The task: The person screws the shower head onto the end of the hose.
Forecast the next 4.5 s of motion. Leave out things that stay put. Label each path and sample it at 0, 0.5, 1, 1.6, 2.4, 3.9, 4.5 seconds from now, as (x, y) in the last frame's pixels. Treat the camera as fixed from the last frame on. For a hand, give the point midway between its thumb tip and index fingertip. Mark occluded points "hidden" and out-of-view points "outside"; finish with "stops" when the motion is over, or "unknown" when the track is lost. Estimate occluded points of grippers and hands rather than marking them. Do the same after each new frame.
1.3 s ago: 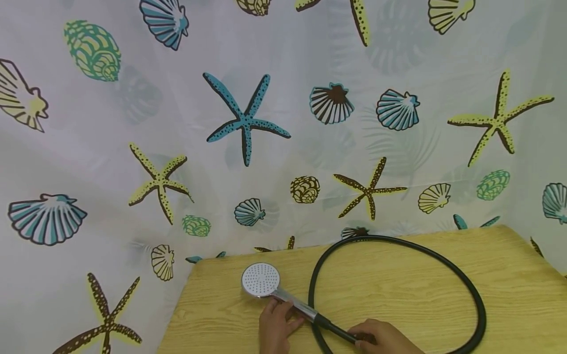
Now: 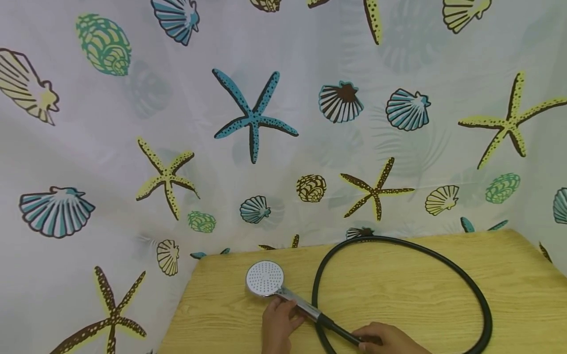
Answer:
left hand: (275, 284) (275, 283) (273, 286) (274, 288) (277, 288) (289, 294) (288, 294)
right hand: (333, 325) (334, 325) (333, 324) (334, 322) (333, 319) (334, 317) (328, 314)

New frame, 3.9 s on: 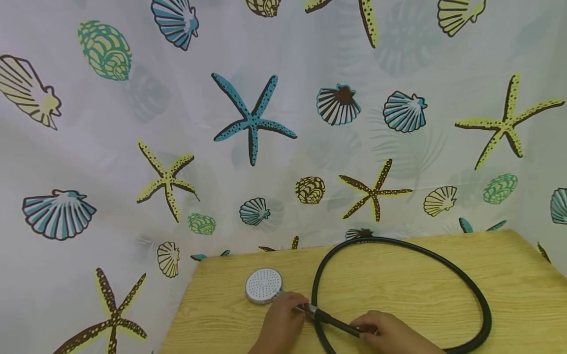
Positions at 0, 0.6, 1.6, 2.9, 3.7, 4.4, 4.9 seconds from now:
chrome shower head: (271, 289) (269, 287) (266, 284) (265, 278) stops
right hand: (333, 317) (328, 315) (323, 314) (312, 320) (313, 324) (320, 329) (321, 328)

